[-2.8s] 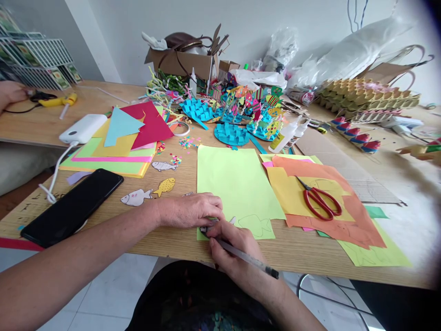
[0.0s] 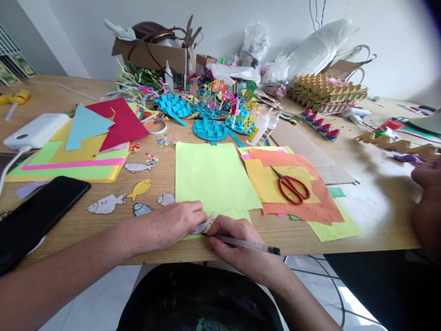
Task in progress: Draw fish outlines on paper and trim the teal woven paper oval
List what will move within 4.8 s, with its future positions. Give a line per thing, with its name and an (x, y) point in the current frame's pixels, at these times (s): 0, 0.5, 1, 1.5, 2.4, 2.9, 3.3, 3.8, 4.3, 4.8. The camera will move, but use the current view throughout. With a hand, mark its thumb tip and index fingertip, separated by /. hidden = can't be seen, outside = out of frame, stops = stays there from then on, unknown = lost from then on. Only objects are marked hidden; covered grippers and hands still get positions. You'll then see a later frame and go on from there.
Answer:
clear pen with black ends: (240, 243) (245, 231) (247, 226) (246, 225) (248, 229) (257, 233) (260, 234) (261, 234) (261, 235) (252, 229)
right hand: (215, 240)/(213, 244) (221, 230)/(218, 234) (222, 225)/(222, 229) (223, 225)/(222, 230) (224, 226)/(223, 231) (231, 230)/(230, 235) (233, 231)/(233, 236) (235, 230)/(235, 235) (234, 230)/(233, 233) (228, 224)/(226, 229)

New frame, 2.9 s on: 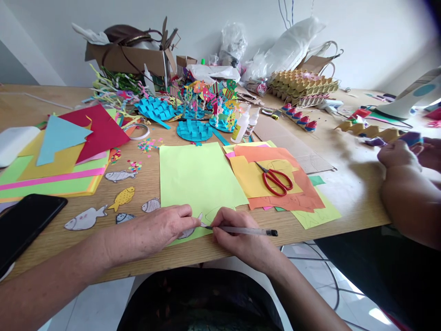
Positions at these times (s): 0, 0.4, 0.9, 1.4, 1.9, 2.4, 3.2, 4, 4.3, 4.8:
clear pen with black ends: (241, 230) (244, 230) (245, 230) (245, 231) (237, 226) (234, 225) (234, 222) (235, 218) stops
right hand: (217, 229)/(216, 235) (219, 230)/(219, 235) (221, 229)/(221, 234) (220, 229)/(219, 233) (214, 224)/(212, 229) (212, 222)/(210, 227) (212, 220)/(211, 225) (214, 219)/(213, 220) stops

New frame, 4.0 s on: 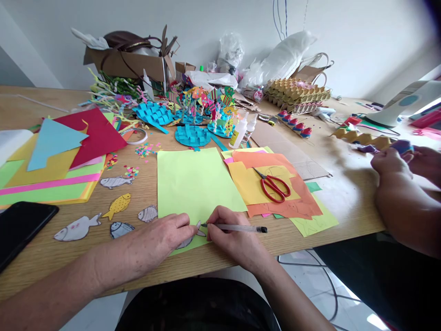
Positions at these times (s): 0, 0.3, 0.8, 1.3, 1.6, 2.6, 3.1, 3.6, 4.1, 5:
clear pen with black ends: (234, 227) (234, 227) (233, 226) (232, 226) (234, 224) (227, 230) (222, 232) (213, 228) (208, 226) (204, 225)
long white paper fish template: (186, 241) (186, 241) (186, 241) (186, 241) (186, 241) (187, 238) (188, 237) (185, 237) (181, 238) (175, 239)
left hand: (181, 236)/(194, 241) (181, 236)/(193, 242) (181, 237)/(190, 244) (178, 237)/(193, 241) (177, 237)/(196, 239) (176, 237)/(193, 243) (164, 246)/(195, 238) (168, 251)/(195, 240) (164, 254)/(191, 244) (152, 250)/(185, 243)
right hand: (213, 228)/(212, 229) (213, 226)/(212, 229) (212, 224)/(210, 227) (210, 226)/(209, 228) (211, 225)/(210, 227) (206, 230)/(204, 235) (201, 230)/(200, 234) (193, 230)/(191, 234) (189, 229)/(187, 233) (185, 231)/(182, 234)

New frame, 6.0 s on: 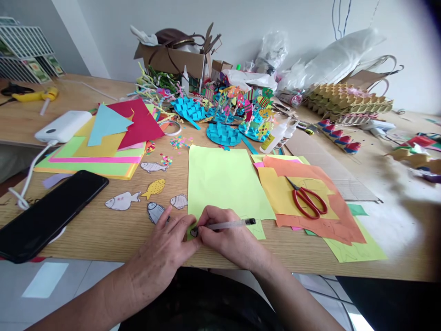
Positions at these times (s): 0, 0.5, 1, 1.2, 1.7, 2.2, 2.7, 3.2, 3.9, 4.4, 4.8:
clear pen with black ends: (226, 224) (234, 222) (329, 261) (333, 272) (328, 273) (315, 264) (317, 267) (319, 269) (281, 251) (275, 239) (285, 240)
long white paper fish template: (196, 232) (199, 231) (211, 229) (213, 230) (214, 230) (217, 231) (215, 233) (165, 201) (147, 206) stops
left hand: (184, 236)/(203, 239) (181, 236)/(208, 236) (184, 232)/(204, 235) (190, 233)/(210, 229) (194, 234)/(207, 232) (198, 234)/(208, 237) (199, 235)/(206, 235) (157, 205)/(160, 201) (185, 236)/(205, 212) (189, 229)/(207, 205) (192, 226)/(205, 204)
right hand: (203, 230)/(202, 234) (209, 224)/(209, 227) (283, 227)/(281, 232) (293, 233)/(288, 237) (294, 234)/(287, 236) (289, 235)/(282, 235) (288, 235)/(281, 235) (288, 237)/(279, 235) (266, 232)/(262, 223) (263, 223)/(257, 214) (272, 221)/(265, 213)

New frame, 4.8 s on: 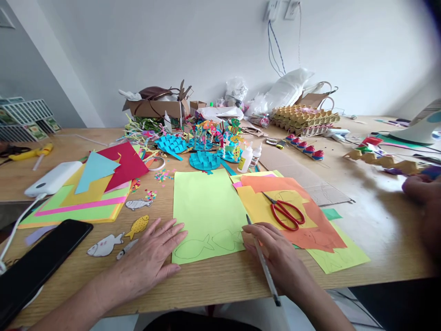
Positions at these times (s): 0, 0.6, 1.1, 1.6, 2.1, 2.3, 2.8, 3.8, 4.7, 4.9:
clear pen with black ends: (263, 259) (219, 273) (213, 269) (213, 269) (218, 272) (218, 273) (215, 268) (218, 274) stops
left hand: (177, 260)/(188, 234) (169, 248)/(176, 261) (167, 246)/(175, 260) stops
right hand: (249, 241)/(242, 234) (199, 256)/(196, 259) (195, 253)/(190, 256) (194, 253)/(190, 256) (198, 260)/(195, 266) (197, 262)/(195, 269) (195, 254)/(191, 256) (197, 263)/(195, 270) (195, 256)/(192, 259) (197, 259)/(193, 265)

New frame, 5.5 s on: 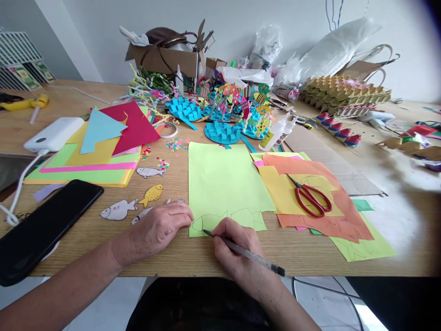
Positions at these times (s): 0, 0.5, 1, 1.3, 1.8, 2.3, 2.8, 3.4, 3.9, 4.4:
right hand: (220, 237)/(218, 245) (217, 235)/(214, 239) (216, 231)/(211, 232) (215, 229)/(210, 230) (216, 232)/(211, 232) (217, 233)/(214, 237) (219, 238)/(217, 246) (215, 236)/(212, 241) stops

